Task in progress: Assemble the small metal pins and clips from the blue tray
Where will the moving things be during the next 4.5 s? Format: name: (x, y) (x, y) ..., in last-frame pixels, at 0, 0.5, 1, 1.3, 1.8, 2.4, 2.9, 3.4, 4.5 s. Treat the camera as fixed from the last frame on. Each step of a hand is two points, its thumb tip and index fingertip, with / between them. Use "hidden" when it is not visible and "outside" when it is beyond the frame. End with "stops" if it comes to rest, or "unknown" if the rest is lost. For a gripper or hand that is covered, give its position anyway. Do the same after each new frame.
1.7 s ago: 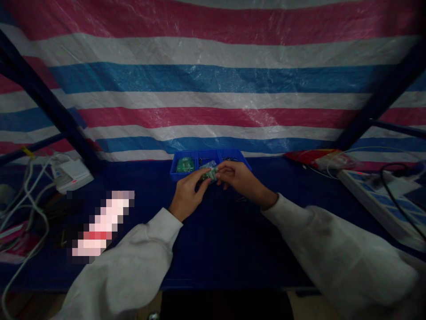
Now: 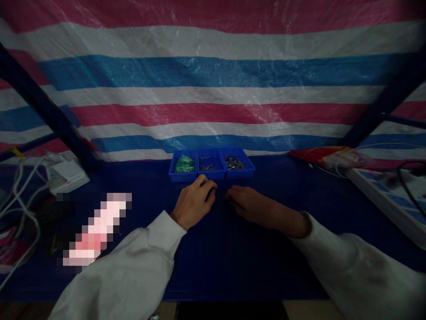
small metal pin: hidden hidden (225, 198) (223, 193) (222, 192) (222, 192) (222, 185) (224, 190) (218, 191)
left hand: (214, 191)/(218, 188) (214, 194)/(218, 193) (220, 201)/(222, 197) (222, 199)/(222, 200) (220, 194)/(223, 189) (219, 194)/(223, 192) (219, 189)/(223, 187) (219, 189)/(229, 194) (218, 193)/(223, 188)
right hand: (234, 203)/(226, 204) (233, 202)/(223, 203) (231, 198)/(227, 198) (226, 194)/(226, 196) (225, 195)/(224, 199) (222, 195)/(224, 205) (228, 191)/(221, 186) (227, 192)/(223, 195) (223, 197)/(223, 203)

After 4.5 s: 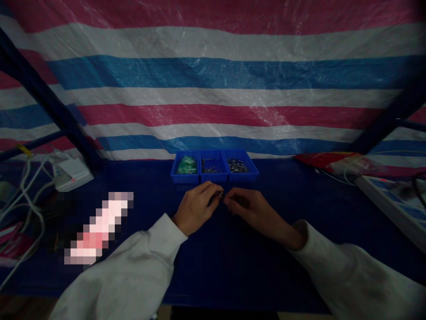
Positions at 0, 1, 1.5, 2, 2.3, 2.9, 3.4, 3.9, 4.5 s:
small metal pin: (220, 195) (223, 192) (212, 171) hidden hidden hidden hidden hidden hidden
left hand: (220, 196)/(225, 192) (221, 195)/(226, 185) (204, 182)/(209, 175) (211, 199)/(211, 196) (211, 197)/(212, 199) (217, 198)/(220, 199) (216, 199)/(222, 195) (216, 198)/(221, 194) (217, 201)/(220, 200)
right hand: (225, 201)/(225, 207) (227, 195)/(224, 197) (222, 168)/(218, 167) (224, 206)/(221, 207) (225, 203)/(221, 205) (223, 200)/(222, 204) (225, 199)/(223, 205) (225, 198)/(223, 206) (223, 201)/(224, 212)

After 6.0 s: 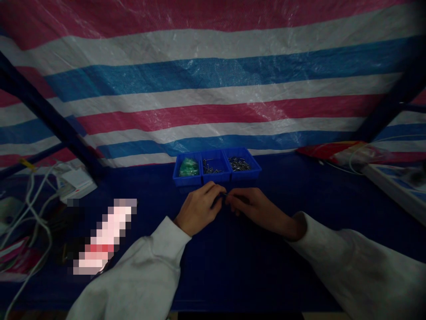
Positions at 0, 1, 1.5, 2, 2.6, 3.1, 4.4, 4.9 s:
small metal pin: (224, 196) (222, 193) (227, 193) (225, 177) hidden hidden hidden hidden
left hand: (221, 198)/(228, 193) (221, 198)/(227, 193) (225, 194)/(233, 194) (216, 187)/(221, 181) (220, 212)/(222, 198) (198, 255)/(196, 224) (198, 205)/(199, 197) (177, 166)/(175, 162)
right hand: (229, 198)/(230, 209) (228, 195)/(232, 209) (227, 197)/(227, 204) (230, 179)/(230, 184) (239, 205)/(234, 198) (246, 252)/(233, 219) (224, 194)/(218, 182) (226, 196)/(216, 180)

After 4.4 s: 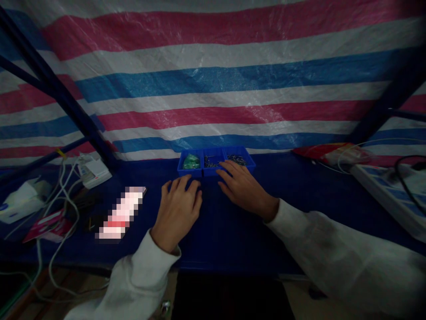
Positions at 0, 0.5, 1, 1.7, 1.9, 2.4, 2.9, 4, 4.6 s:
blue plastic tray: (190, 164) (193, 163) (190, 171) (197, 192) (202, 192) (205, 191) (208, 185) (208, 177) (204, 173)
bunch of green plastic bags: (192, 162) (193, 163) (190, 172) (198, 193) (203, 192) (204, 190) (208, 183) (220, 185) (219, 187)
left hand: (198, 191)/(199, 185) (182, 161)/(181, 158) (180, 178)/(180, 160) (185, 166)/(185, 166) (197, 168)/(195, 174) (198, 169)/(189, 178) (190, 158)/(197, 167) (222, 180)/(208, 156) (216, 174)/(201, 152)
right hand: (221, 184)/(216, 174) (224, 188)/(215, 173) (221, 192)/(210, 180) (216, 203)/(205, 192) (218, 198)/(208, 190) (216, 201)/(208, 183) (218, 198)/(212, 172) (222, 195)/(213, 175) (225, 194)/(217, 177)

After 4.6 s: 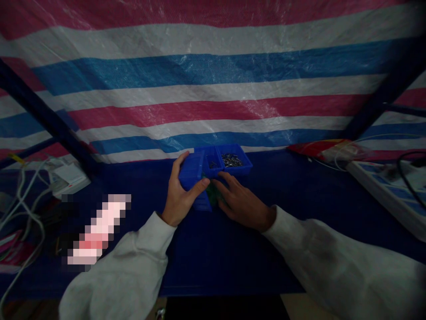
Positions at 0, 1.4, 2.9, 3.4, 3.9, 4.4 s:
blue plastic tray: (196, 179) (193, 180) (178, 176) (178, 171) (178, 168) (179, 165)
bunch of green plastic bags: (213, 193) (215, 202) (228, 197) (219, 203) (218, 204) (222, 200)
left hand: (209, 180)/(191, 154) (208, 185)/(191, 153) (178, 161)/(170, 147) unknown
right hand: (220, 199)/(210, 181) (216, 213)/(201, 192) (210, 219)/(199, 203) (207, 226)/(196, 197) (207, 224)/(198, 201) (232, 177)/(225, 166)

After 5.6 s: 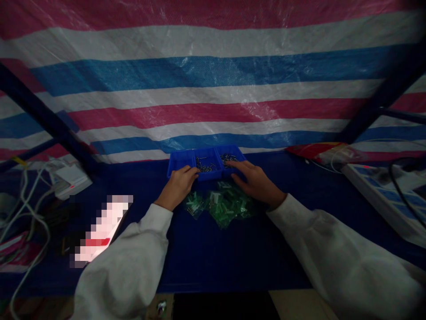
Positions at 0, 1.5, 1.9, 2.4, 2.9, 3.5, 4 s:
bunch of green plastic bags: (220, 204) (220, 204) (220, 204) (220, 204) (229, 204) (228, 206) (225, 211)
blue tray of metal pins: (208, 164) (208, 163) (209, 157) (230, 162) (237, 160) (232, 167) (231, 167)
left hand: (198, 176)/(201, 172) (200, 176)/(202, 172) (200, 173)/(201, 170) (218, 184)/(219, 180) (229, 207)/(225, 186) (215, 204)/(218, 194) (224, 215)/(220, 192)
right hand: (234, 175)/(225, 163) (232, 178)/(225, 171) (232, 175)/(227, 169) (239, 164)/(235, 155) (247, 162)/(247, 150) (241, 169)/(242, 155) (240, 172)/(243, 153)

